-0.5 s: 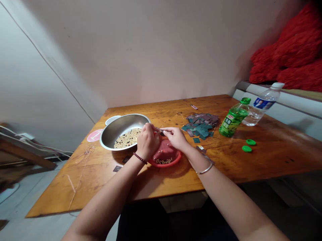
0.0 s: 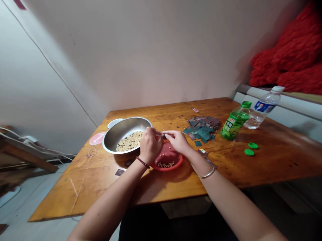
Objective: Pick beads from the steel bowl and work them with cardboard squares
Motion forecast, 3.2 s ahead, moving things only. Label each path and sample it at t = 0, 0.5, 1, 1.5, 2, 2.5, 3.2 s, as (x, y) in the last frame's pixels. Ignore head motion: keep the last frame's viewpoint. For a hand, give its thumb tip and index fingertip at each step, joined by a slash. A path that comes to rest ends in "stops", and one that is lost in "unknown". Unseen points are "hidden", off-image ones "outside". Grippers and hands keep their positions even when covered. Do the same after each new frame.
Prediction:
small dark cardboard piece: (161, 135) (160, 136) (161, 136) (165, 134) (173, 133) (169, 135) (167, 139)
left hand: (160, 135)/(156, 132) (160, 137)/(157, 135) (161, 137)/(158, 134) (135, 134)/(133, 127) (140, 145)/(134, 137) (141, 142)/(136, 137) (166, 138)/(163, 137)
right hand: (165, 136)/(160, 133) (164, 137)/(159, 135) (165, 137)/(161, 134) (171, 134)/(166, 132) (178, 133)/(173, 130) (174, 134)/(169, 133) (170, 140)/(168, 139)

